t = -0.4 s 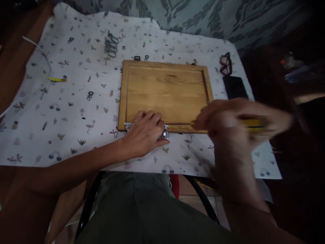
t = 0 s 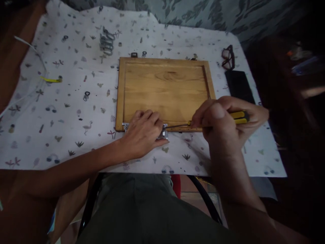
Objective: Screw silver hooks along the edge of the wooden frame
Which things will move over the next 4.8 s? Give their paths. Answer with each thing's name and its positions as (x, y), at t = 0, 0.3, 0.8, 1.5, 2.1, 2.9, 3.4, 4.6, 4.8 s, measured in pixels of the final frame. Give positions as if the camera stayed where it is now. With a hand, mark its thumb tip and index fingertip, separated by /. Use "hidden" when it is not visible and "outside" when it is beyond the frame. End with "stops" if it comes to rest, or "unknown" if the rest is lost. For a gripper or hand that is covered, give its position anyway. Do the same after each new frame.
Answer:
yellow and black screwdriver: (206, 122) (206, 123) (214, 113) (210, 116) (205, 118) (190, 115) (187, 120) (191, 118) (190, 117)
right hand: (202, 103)/(205, 125) (204, 106)/(208, 130) (221, 90)/(211, 115) (213, 94)/(201, 118) (208, 101)/(197, 121) (177, 112)/(180, 116) (174, 128)/(176, 124) (180, 123)/(185, 120) (177, 123)/(184, 121)

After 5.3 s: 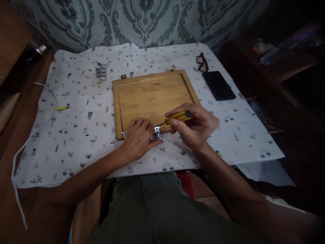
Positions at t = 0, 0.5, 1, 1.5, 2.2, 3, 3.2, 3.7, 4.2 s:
yellow and black screwdriver: (173, 119) (176, 117) (173, 117) (168, 121) (170, 120) (182, 121) (178, 119) (172, 120) (170, 119)
right hand: (168, 117)/(172, 116) (173, 111)/(175, 115) (169, 114)/(171, 114) (162, 127)/(160, 124) (161, 119)/(165, 125) (178, 115)/(176, 121) (174, 114)/(174, 119) (163, 120)/(165, 122) (158, 125)/(164, 123)

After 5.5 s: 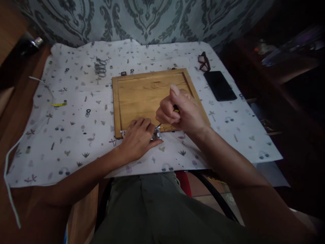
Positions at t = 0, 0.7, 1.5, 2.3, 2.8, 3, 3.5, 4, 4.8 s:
yellow and black screwdriver: (168, 115) (169, 118) (169, 119) (170, 119) (170, 120) (170, 119) (170, 120) (172, 119) (181, 117)
right hand: (168, 80)/(181, 117) (186, 74)/(183, 120) (189, 76)/(183, 122) (197, 76)/(183, 124) (189, 77)/(183, 122) (184, 79)/(183, 123) (197, 74)/(181, 123) (204, 72)/(190, 120) (218, 72)/(198, 118)

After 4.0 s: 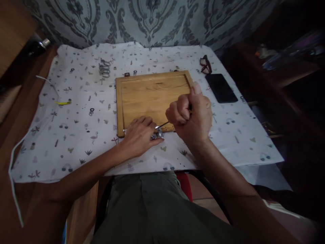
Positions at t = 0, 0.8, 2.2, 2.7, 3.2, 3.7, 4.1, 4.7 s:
yellow and black screwdriver: (176, 117) (184, 115) (172, 119) (171, 122) (172, 123) (188, 115) (190, 114) (196, 113)
left hand: (162, 139)/(154, 130) (161, 140)/(154, 131) (162, 140)/(154, 131) (162, 140)/(155, 130) (162, 140)/(155, 130) (162, 140)/(153, 131) (163, 142)/(154, 131) (130, 101)/(130, 102)
right hand: (208, 72)/(193, 119) (221, 73)/(201, 118) (190, 86)/(188, 123) (180, 95)/(187, 125) (177, 101)/(186, 125) (222, 75)/(210, 120) (230, 76)/(211, 117) (230, 78)/(217, 114)

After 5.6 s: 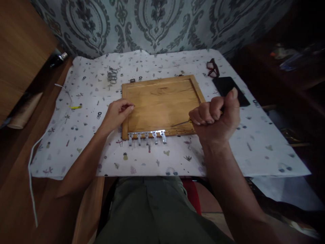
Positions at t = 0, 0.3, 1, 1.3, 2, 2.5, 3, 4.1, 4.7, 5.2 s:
left hand: (133, 107)/(134, 108) (145, 116)/(146, 115) (151, 131)/(152, 134) (151, 131)/(150, 135) (151, 130)/(149, 134) (151, 129)/(148, 134) (131, 104)/(132, 108) (131, 157)/(131, 131) (133, 147)/(131, 132) (134, 147)/(131, 133)
right hand: (241, 82)/(218, 120) (237, 84)/(219, 121) (242, 83)/(220, 121) (244, 83)/(220, 121) (238, 87)/(219, 121) (236, 89)/(220, 122) (233, 88)/(217, 121) (247, 88)/(225, 117) (246, 91)/(223, 118) (244, 90)/(223, 117)

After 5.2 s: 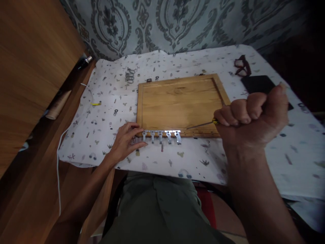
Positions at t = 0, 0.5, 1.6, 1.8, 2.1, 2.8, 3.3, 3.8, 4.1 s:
yellow and black screwdriver: (221, 120) (224, 120) (225, 117) (226, 119) (231, 120) (237, 117) (229, 115) stops
left hand: (147, 144)/(145, 130) (147, 147)/(144, 129) (134, 132)/(141, 127) (135, 132)/(141, 127) (148, 147)/(142, 127) (129, 111)/(131, 108) (130, 88)/(127, 82) (131, 83)/(128, 77) (130, 84)/(127, 80)
right hand: (285, 86)/(253, 119) (292, 86)/(255, 119) (267, 84)/(260, 114) (274, 85)/(261, 113) (291, 84)/(271, 116) (300, 73)/(275, 112) (265, 85)/(268, 106) (264, 87)/(268, 107) (260, 90)/(267, 107)

